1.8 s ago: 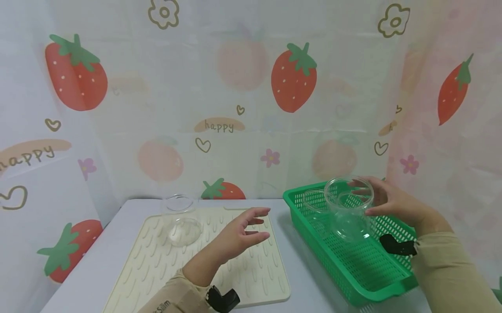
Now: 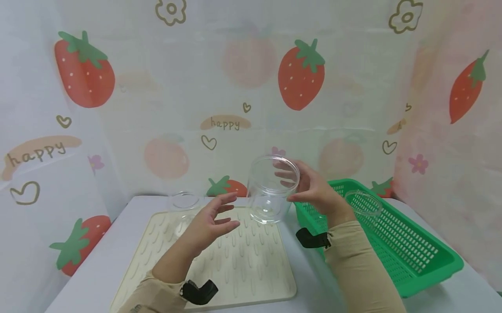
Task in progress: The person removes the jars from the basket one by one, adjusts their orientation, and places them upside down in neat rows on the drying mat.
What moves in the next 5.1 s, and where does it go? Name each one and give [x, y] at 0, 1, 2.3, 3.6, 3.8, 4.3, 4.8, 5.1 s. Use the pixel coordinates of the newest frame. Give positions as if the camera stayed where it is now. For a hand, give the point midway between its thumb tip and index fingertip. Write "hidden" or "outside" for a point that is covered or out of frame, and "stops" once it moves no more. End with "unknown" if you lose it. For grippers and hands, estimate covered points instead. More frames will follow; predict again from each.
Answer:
clear plastic jar: [271, 189] [258, 200] [246, 203] [241, 208] [242, 215] [242, 219] [241, 224] [242, 226]
left hand: [237, 205] [231, 207] [226, 202] [220, 201] [222, 203] [228, 207] [235, 213] [238, 219]
right hand: [276, 177] [267, 189] [263, 193] [269, 184] [263, 189] [251, 201] [243, 218] [241, 225]

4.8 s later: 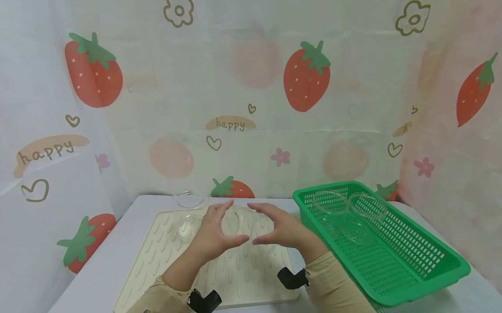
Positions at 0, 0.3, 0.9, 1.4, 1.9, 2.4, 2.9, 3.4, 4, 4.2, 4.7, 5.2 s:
clear plastic jar: [246, 224] [246, 227] [245, 228] [244, 222] [250, 210] [253, 207] [251, 210] stops
left hand: [239, 214] [243, 220] [243, 221] [237, 213] [230, 206] stops
right hand: [247, 219] [245, 225] [245, 226] [247, 219] [254, 203] [257, 196] [253, 199] [254, 203] [255, 204] [257, 203] [263, 197] [267, 184]

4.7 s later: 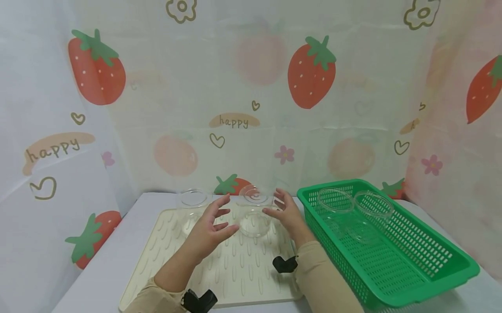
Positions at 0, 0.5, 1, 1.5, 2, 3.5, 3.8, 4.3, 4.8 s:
left hand: [233, 207] [233, 205] [237, 200] [247, 188] [272, 184] [293, 207] [292, 209] [291, 211] [289, 212]
right hand: [266, 195] [270, 182] [277, 165] [307, 152] [343, 155] [369, 187] [368, 192] [368, 199] [367, 203]

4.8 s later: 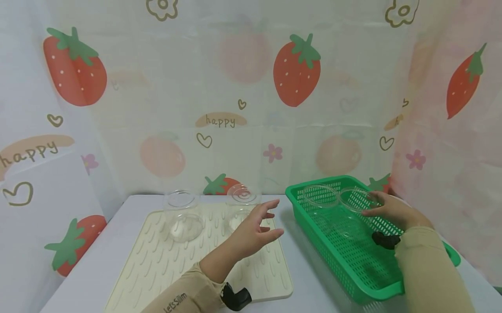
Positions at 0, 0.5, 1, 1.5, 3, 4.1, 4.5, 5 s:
clear plastic jar: [355, 213] [352, 214] [351, 215] [350, 216] [363, 210] [365, 187] [347, 180] [313, 178]
left hand: [276, 211] [276, 212] [276, 212] [276, 213] [274, 215] [269, 211] [261, 206] [248, 201]
right hand: [354, 199] [351, 198] [349, 199] [347, 199] [355, 193] [359, 174] [344, 169] [313, 169]

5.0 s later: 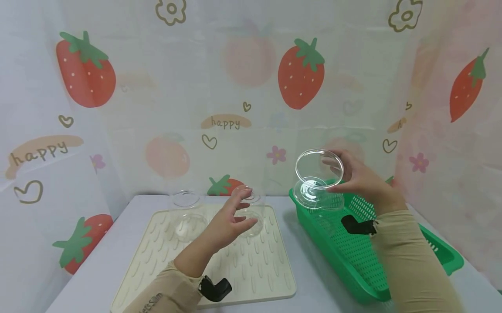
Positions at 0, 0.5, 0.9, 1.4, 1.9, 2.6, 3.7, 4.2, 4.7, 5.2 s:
clear plastic jar: [317, 179] [282, 186] [268, 198] [256, 209] [253, 215] [244, 216] [239, 216] [233, 215] [230, 213] [236, 221]
left hand: [252, 201] [238, 199] [227, 204] [218, 210] [214, 213] [217, 216] [217, 218] [212, 215] [208, 212] [212, 215]
right hand: [317, 170] [286, 177] [272, 186] [263, 199] [261, 202] [259, 201] [258, 201] [255, 201] [258, 200] [261, 195]

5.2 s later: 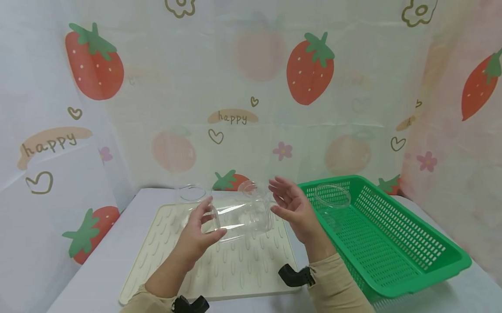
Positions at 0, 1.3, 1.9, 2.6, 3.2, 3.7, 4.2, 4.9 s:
clear plastic jar: [242, 217] [243, 229] [244, 229] [226, 226] [208, 229] [194, 242] [186, 249] [185, 248]
left hand: [219, 209] [237, 220] [239, 217] [211, 204] [190, 198] [169, 196] stops
right hand: [268, 191] [246, 226] [247, 225] [233, 215] [216, 215] [202, 221] [193, 230] [192, 234]

